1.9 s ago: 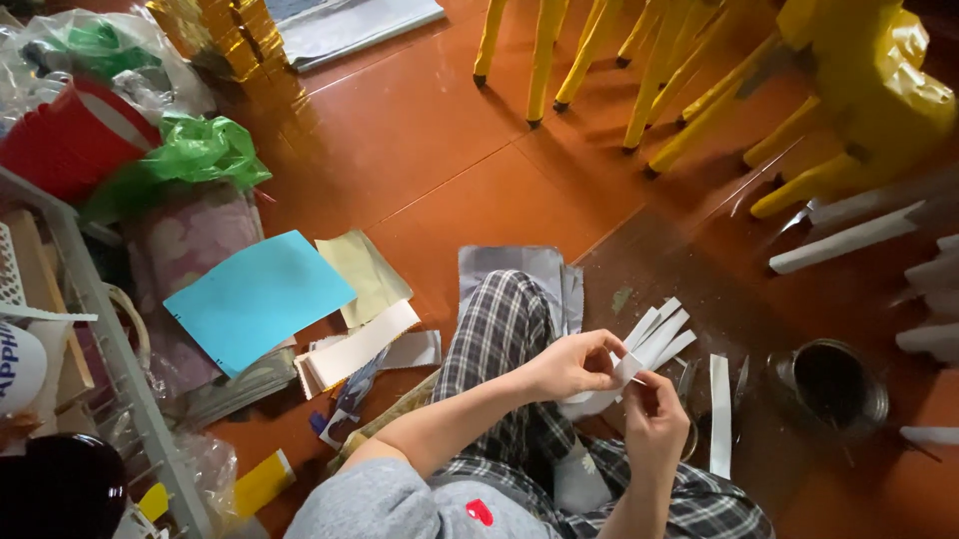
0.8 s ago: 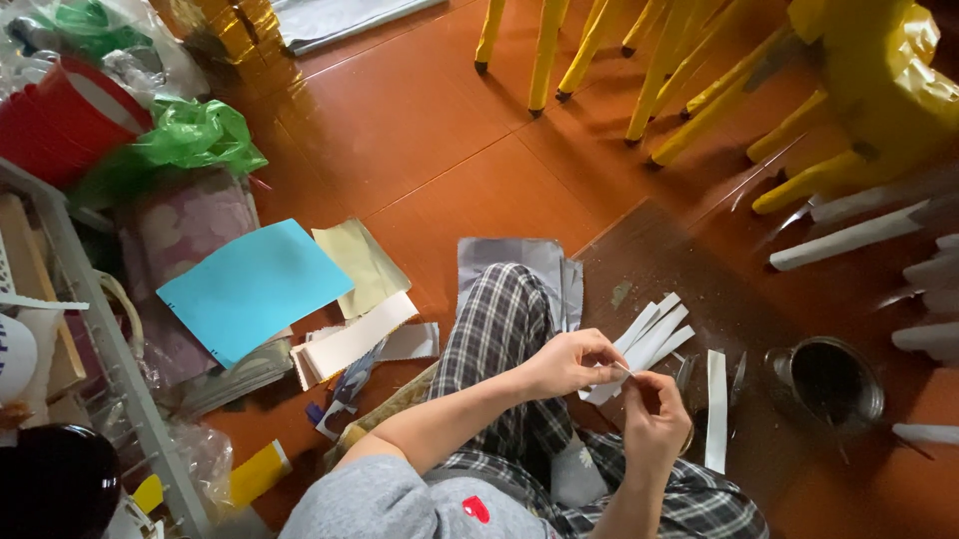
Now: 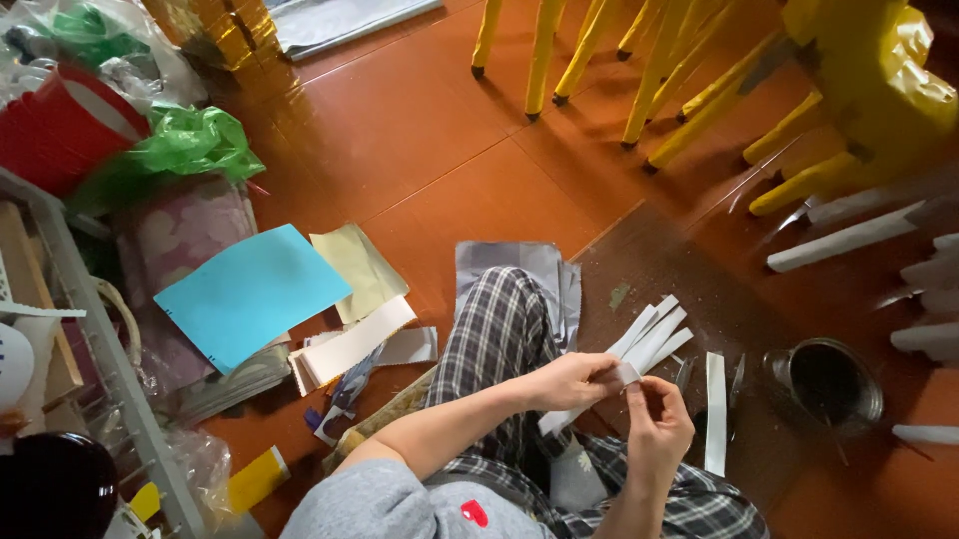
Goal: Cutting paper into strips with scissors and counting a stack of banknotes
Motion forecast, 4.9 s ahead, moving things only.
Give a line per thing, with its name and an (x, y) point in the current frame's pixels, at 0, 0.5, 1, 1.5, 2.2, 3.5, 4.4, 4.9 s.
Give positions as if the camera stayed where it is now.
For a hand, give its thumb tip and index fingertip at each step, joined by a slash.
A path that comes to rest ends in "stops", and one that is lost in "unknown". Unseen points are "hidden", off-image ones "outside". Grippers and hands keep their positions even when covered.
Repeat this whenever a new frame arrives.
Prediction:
folded white paper strips: (596, 392) (595, 396) (614, 384) (617, 382) (621, 382) (620, 383) (612, 382) (597, 390)
left hand: (623, 384)/(614, 388) (619, 390)/(627, 385) (619, 389)/(610, 394) (620, 388)/(608, 399) (623, 390)/(617, 399) (622, 392)/(612, 403) (620, 387)/(611, 398) (615, 395)/(598, 407)

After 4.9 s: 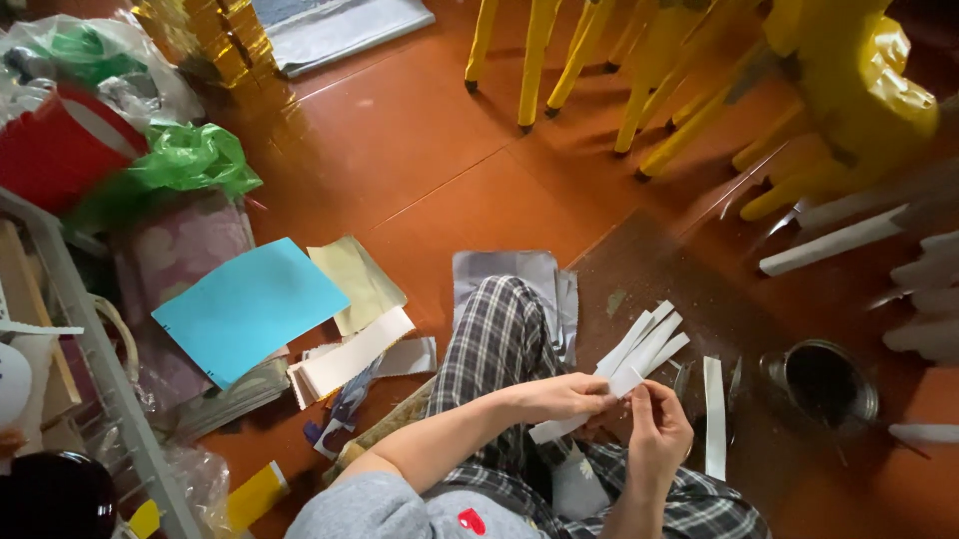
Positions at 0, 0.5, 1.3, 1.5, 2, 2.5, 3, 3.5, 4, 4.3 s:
folded white paper strips: (599, 398) (570, 337) (557, 383) (569, 387) (563, 387) (555, 367) (551, 356) (550, 352) (522, 342) (535, 362)
gold-handled scissors: (683, 386) (683, 386) (701, 391) (700, 397) (698, 397) (691, 391) (695, 361) (673, 360) (668, 366) (636, 393)
left hand: (618, 403)/(601, 416) (575, 325)/(585, 346) (577, 340)/(580, 336) (596, 350)/(601, 349) (592, 355)/(599, 357) (566, 335)/(573, 339) (561, 317)/(567, 318) (565, 313)/(568, 313) (549, 306)/(549, 303) (557, 330)/(565, 328)
right hand: (641, 387)/(636, 386) (570, 386)/(576, 362) (642, 416)/(663, 408) (657, 425)/(687, 403) (604, 434)/(620, 406) (647, 411)/(674, 405) (646, 378)/(654, 383) (640, 402)/(681, 383) (644, 382)/(645, 378) (592, 457)/(566, 405)

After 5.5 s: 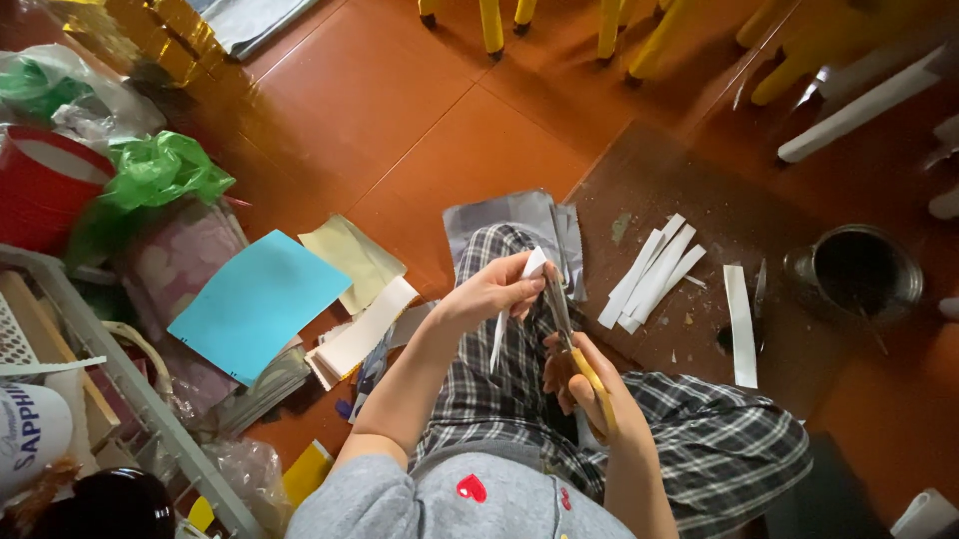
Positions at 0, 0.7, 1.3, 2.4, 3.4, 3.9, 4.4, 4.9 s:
folded white paper strips: (512, 302) (552, 302) (560, 337) (500, 233) (523, 238) (533, 265) (534, 305) (544, 325)
gold-handled scissors: (572, 352) (581, 350) (613, 326) (544, 374) (546, 364) (554, 373) (549, 362) (556, 353)
left hand: (543, 281)/(554, 280) (541, 299)/(541, 322) (544, 344)/(544, 354) (497, 229)/(515, 232) (519, 239)/(537, 247) (525, 237)/(543, 248) (522, 228)/(540, 241) (537, 244)/(556, 260)
right hand: (579, 377)/(542, 345) (630, 367)/(549, 332) (575, 336)/(595, 310) (525, 378)/(529, 345) (522, 364)/(531, 344) (530, 361)/(537, 358) (530, 363)/(536, 351) (530, 345)/(542, 347)

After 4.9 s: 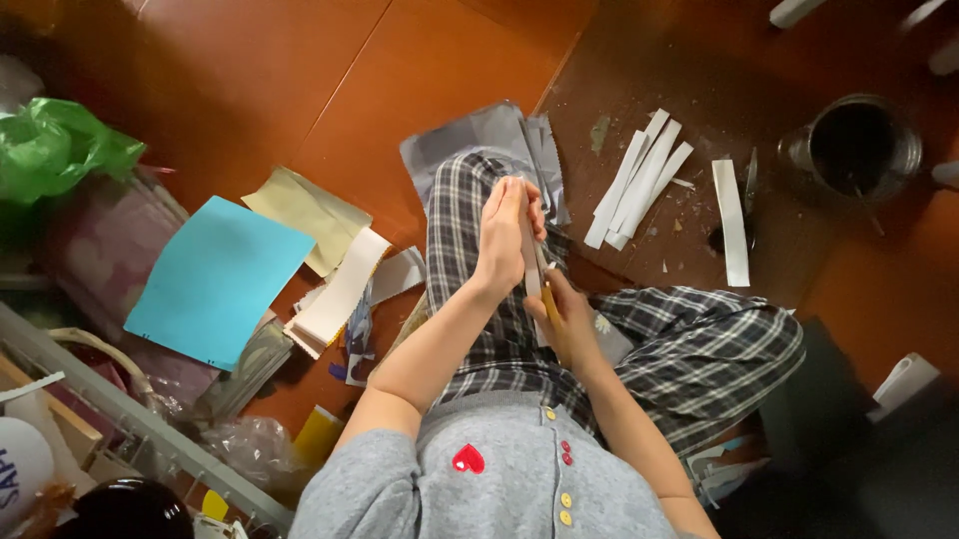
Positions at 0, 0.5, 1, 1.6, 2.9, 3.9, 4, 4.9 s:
folded white paper strips: (532, 269) (543, 267) (548, 268) (569, 234) (540, 186) (547, 227) (553, 233) (569, 253)
gold-handled scissors: (548, 296) (560, 306) (561, 299) (598, 271) (552, 293) (556, 283) (562, 283) (576, 294)
left hand: (513, 179)/(536, 194) (538, 204)/(533, 203) (548, 215)/(543, 215) (554, 259)/(554, 270) (521, 168)/(540, 184) (535, 158)/(548, 173) (541, 165)/(552, 182) (567, 195)/(563, 203)
right hand: (520, 293)/(533, 291) (534, 296)/(543, 281) (536, 295)/(545, 285) (578, 268)/(578, 252) (524, 294)/(534, 275) (536, 289)/(542, 276) (539, 285)/(543, 270) (553, 284)/(554, 280)

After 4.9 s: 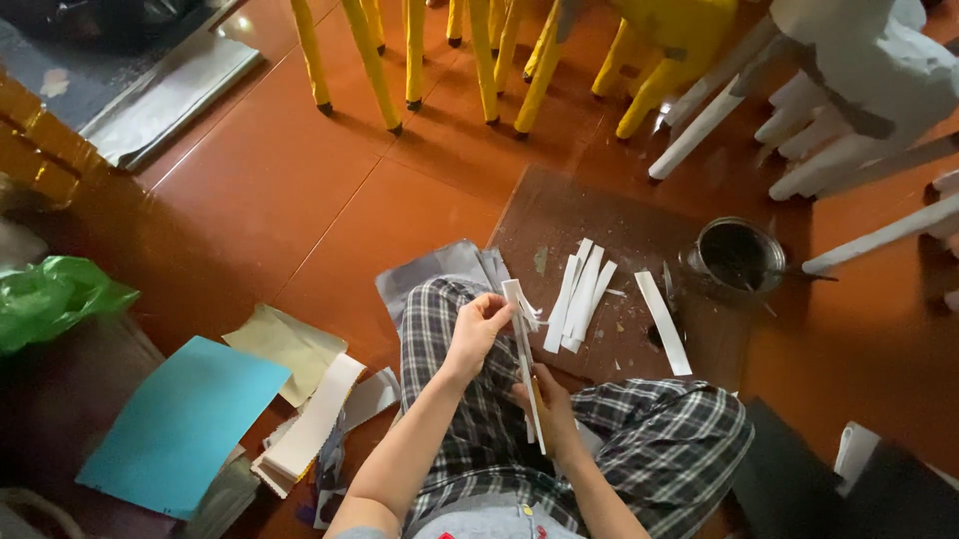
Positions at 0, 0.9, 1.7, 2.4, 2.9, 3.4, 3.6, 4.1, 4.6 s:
folded white paper strips: (523, 352) (534, 364) (509, 317) (496, 317) (444, 280) (403, 250) (413, 251) hidden hidden
gold-handled scissors: (535, 389) (540, 395) (578, 390) (588, 304) (600, 344) stops
left hand: (514, 304)/(512, 311) (532, 317)/(526, 317) (510, 280)/(506, 285) (497, 355)/(500, 344) unknown
right hand: (513, 382)/(514, 380) (518, 382)/(524, 369) (576, 400)/(580, 384) (568, 300)/(584, 285) (590, 349)/(607, 337) (672, 436)/(671, 436) outside outside outside

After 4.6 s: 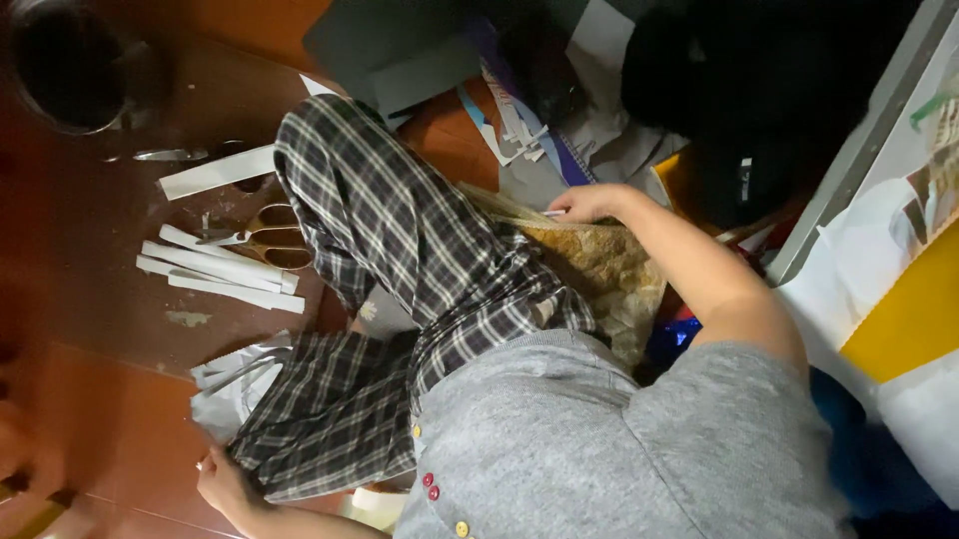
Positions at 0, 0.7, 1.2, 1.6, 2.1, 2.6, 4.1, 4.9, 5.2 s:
stack of banknotes: (551, 213) (372, 230) (252, 392) (260, 405) (290, 405) (303, 400) (316, 352) (331, 328) (306, 359)
left hand: (213, 447)/(231, 444) (234, 419)/(239, 413) (212, 415)/(209, 374) (212, 446)/(215, 427) (263, 415)/(260, 374) (263, 426)/(268, 374) (262, 370)/(287, 326) (297, 345)/(328, 311) (289, 355)/(327, 315)
right hand: (557, 223)/(554, 226) (396, 216)/(391, 214) (266, 371)/(264, 371) (257, 365)/(261, 370) (261, 390)/(303, 400) (288, 368)/(330, 380) (316, 376)/(284, 343) (308, 371)/(299, 373) (303, 388)/(279, 382)

